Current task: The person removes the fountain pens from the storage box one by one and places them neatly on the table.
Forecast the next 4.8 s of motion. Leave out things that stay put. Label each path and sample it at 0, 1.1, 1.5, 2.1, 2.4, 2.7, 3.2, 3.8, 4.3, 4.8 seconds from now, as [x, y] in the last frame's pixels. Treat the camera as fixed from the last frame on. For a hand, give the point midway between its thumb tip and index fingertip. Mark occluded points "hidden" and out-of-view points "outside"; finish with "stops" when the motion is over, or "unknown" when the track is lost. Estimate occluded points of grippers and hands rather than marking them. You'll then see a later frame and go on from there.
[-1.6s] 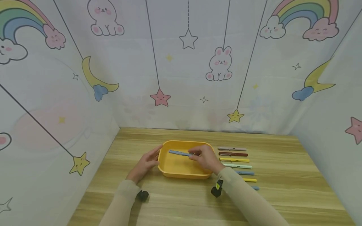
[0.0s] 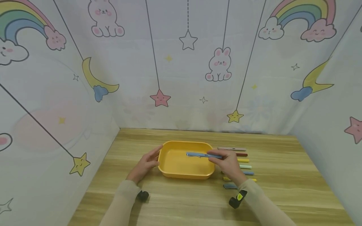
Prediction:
light blue fountain pen: [204, 156] [234, 171] [239, 182] [245, 195] stops
right hand: [205, 154] [234, 169] [240, 180] [244, 193] [244, 194] [244, 195] [243, 195] [243, 195] [243, 194] [243, 192]

